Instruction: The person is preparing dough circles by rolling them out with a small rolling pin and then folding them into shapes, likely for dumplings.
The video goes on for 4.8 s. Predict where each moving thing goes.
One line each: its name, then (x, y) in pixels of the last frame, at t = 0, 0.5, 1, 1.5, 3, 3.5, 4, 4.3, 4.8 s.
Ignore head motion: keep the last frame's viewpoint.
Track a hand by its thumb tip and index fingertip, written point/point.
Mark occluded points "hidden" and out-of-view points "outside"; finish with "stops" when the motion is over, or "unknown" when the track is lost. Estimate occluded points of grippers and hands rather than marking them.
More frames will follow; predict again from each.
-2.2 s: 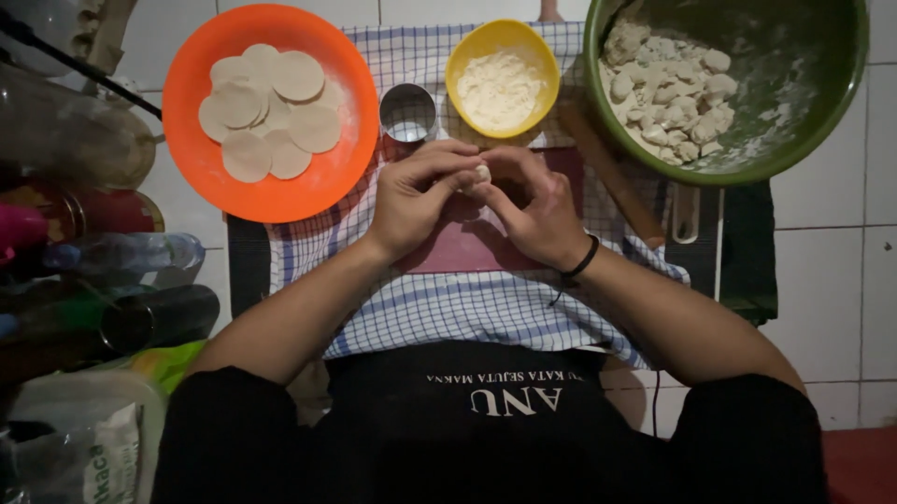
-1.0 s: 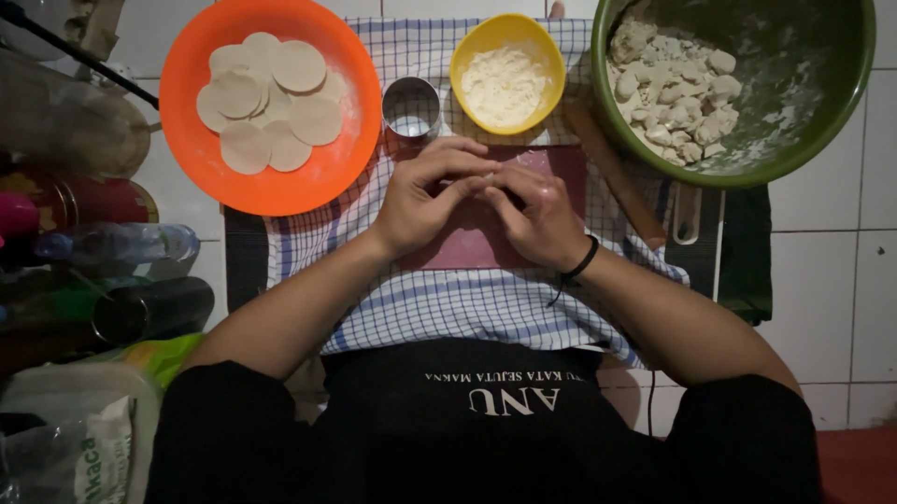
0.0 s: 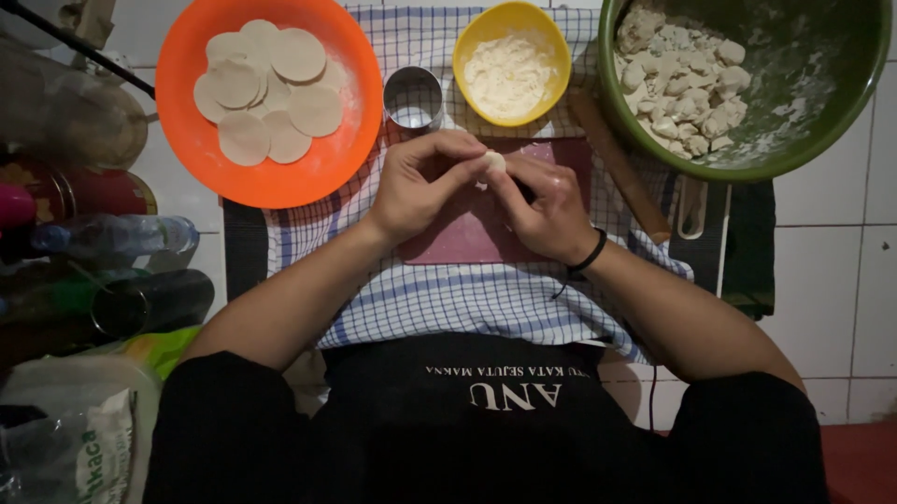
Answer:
left hand: (486, 165)/(485, 150) (491, 167)/(488, 156) (487, 172)/(487, 153) (484, 160)/(488, 160) (488, 173)/(493, 157) (488, 166)/(494, 153) (490, 176)/(493, 168) stops
right hand: (486, 168)/(481, 181) (482, 177)/(479, 179) (479, 180)/(477, 172) (484, 175)/(481, 171) (480, 180)/(483, 195) (479, 179)/(482, 187) (475, 185)/(484, 197) stops

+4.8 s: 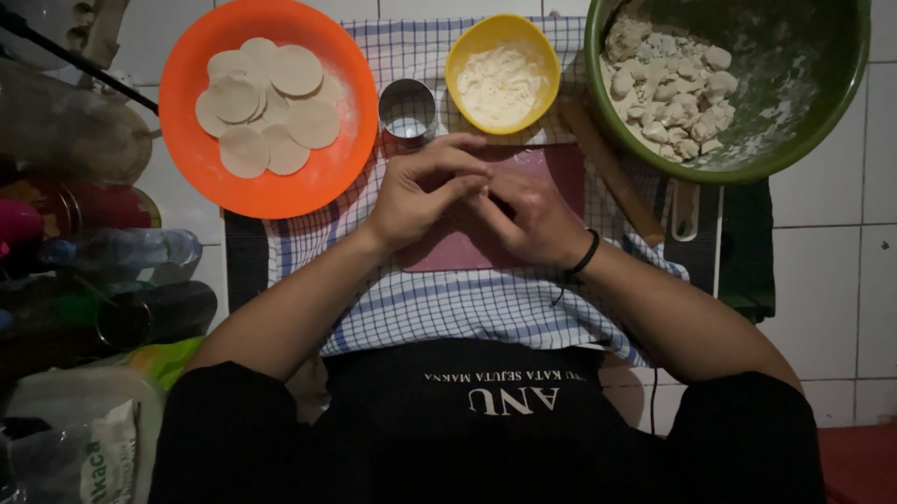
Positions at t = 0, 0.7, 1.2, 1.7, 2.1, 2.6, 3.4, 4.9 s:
small white dough piece: (484, 186) (482, 185) (480, 176) (482, 169) (482, 167) (482, 176) (474, 183) (481, 176)
left hand: (485, 184)/(488, 170) (482, 184)/(483, 172) (479, 170)/(478, 155) (474, 161)/(480, 146) (472, 159)/(476, 138) (480, 172)/(485, 147) (473, 160)/(480, 149) (476, 167)/(481, 154)
right hand: (469, 195)/(474, 201) (471, 196)/(477, 202) (470, 191)/(475, 202) (485, 177)/(495, 202) (477, 183)/(486, 200) (476, 188)/(477, 198) (467, 202)/(482, 213) (472, 189)/(474, 201)

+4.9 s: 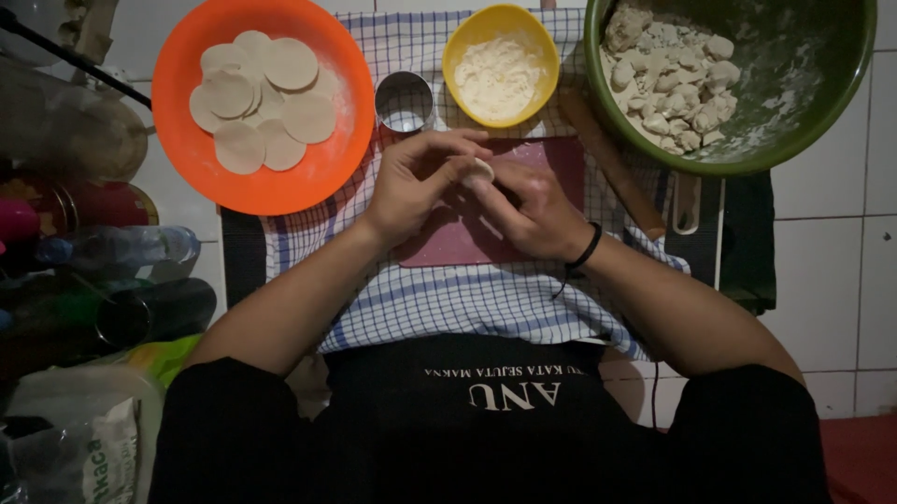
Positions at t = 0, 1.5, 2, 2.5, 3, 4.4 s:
left hand: (474, 161)/(479, 148) (476, 173)/(476, 161) (482, 189)/(482, 172) (483, 186)/(478, 162) (476, 181)/(475, 166) (475, 170)/(474, 171)

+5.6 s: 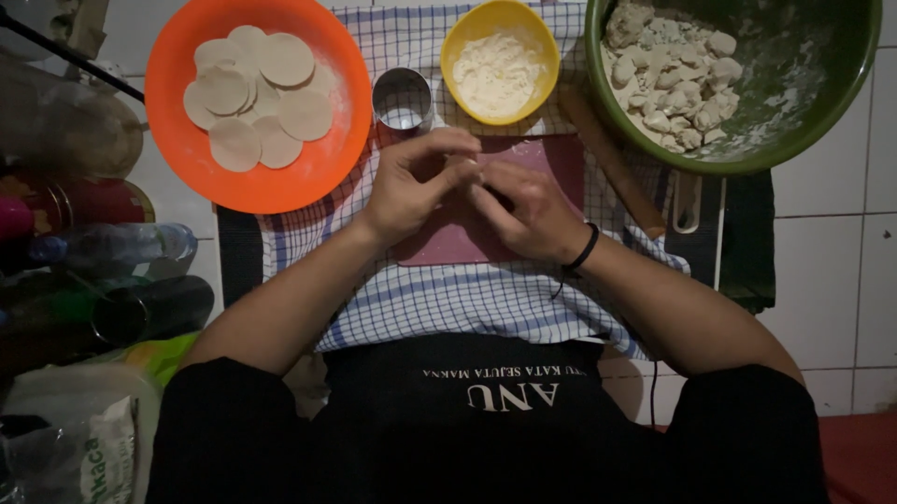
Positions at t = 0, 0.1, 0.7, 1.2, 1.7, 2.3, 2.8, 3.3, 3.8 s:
left hand: (478, 172)/(479, 146) (483, 177)/(481, 152) (475, 162)/(477, 151) (481, 170)/(484, 156) (477, 165)/(479, 154) (477, 163)/(489, 150) (469, 154)/(493, 124) (473, 171)/(497, 170) (476, 178)/(493, 177)
right hand: (465, 191)/(465, 192) (469, 183)/(468, 184) (461, 191)/(468, 192) (472, 186)/(483, 203) (465, 189)/(484, 206) (470, 185)/(481, 204) (472, 181)/(479, 197) (472, 193)/(477, 196) (471, 192)/(477, 205)

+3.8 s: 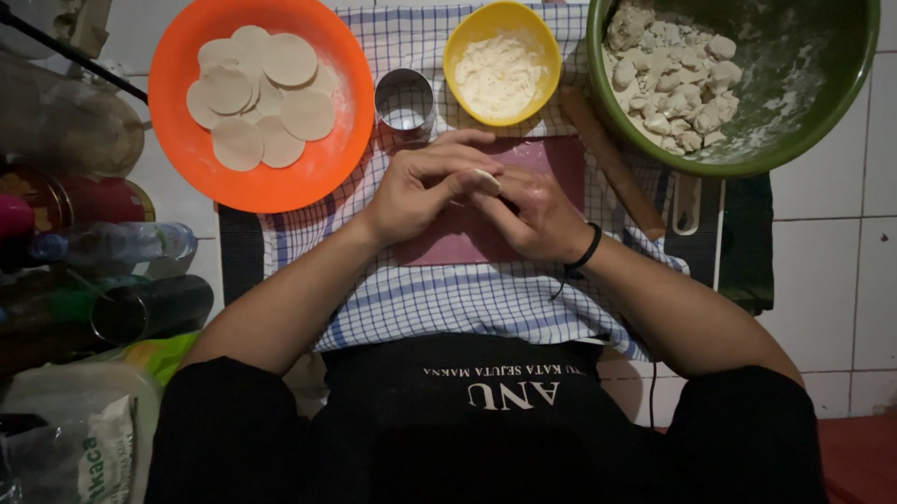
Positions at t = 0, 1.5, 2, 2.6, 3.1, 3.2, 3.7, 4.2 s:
left hand: (477, 178)/(493, 177) (482, 187)/(480, 180) (482, 191)/(481, 183) (484, 202)/(480, 186) (480, 185)/(476, 183) (481, 184)/(476, 186) (477, 173)/(476, 180) (481, 172)/(488, 158)
right hand: (471, 192)/(478, 205) (465, 199)/(485, 214) (471, 203)/(493, 218) (471, 212)/(490, 221) (473, 199)/(486, 215) (472, 198)/(487, 215) (464, 209)/(472, 204) (474, 196)/(475, 198)

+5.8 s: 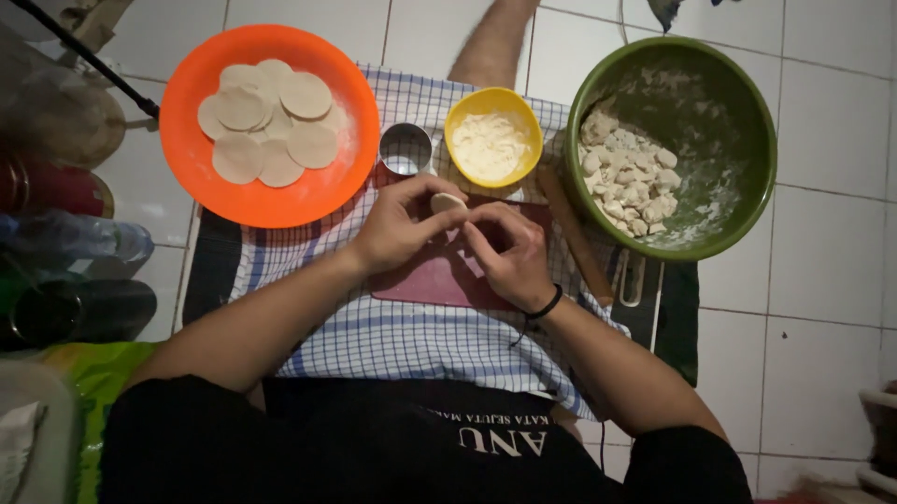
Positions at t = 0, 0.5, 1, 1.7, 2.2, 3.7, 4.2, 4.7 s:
small white dough piece: (448, 207) (445, 209) (441, 210) (437, 207) (447, 204) (452, 220) (466, 220) (456, 222)
left hand: (467, 218)/(463, 200) (467, 215)/(461, 200) (465, 216)/(460, 201) (457, 207)/(451, 197) (454, 199)/(453, 193) (458, 209)/(459, 215) (464, 220)/(465, 213) (457, 219)/(459, 216)
right hand: (461, 226)/(463, 223) (466, 223)/(465, 223) (466, 222)/(461, 217) (486, 209)/(477, 222) (484, 211)/(470, 204) (449, 245)/(456, 206) (466, 223)/(472, 198) (465, 231)/(464, 220)

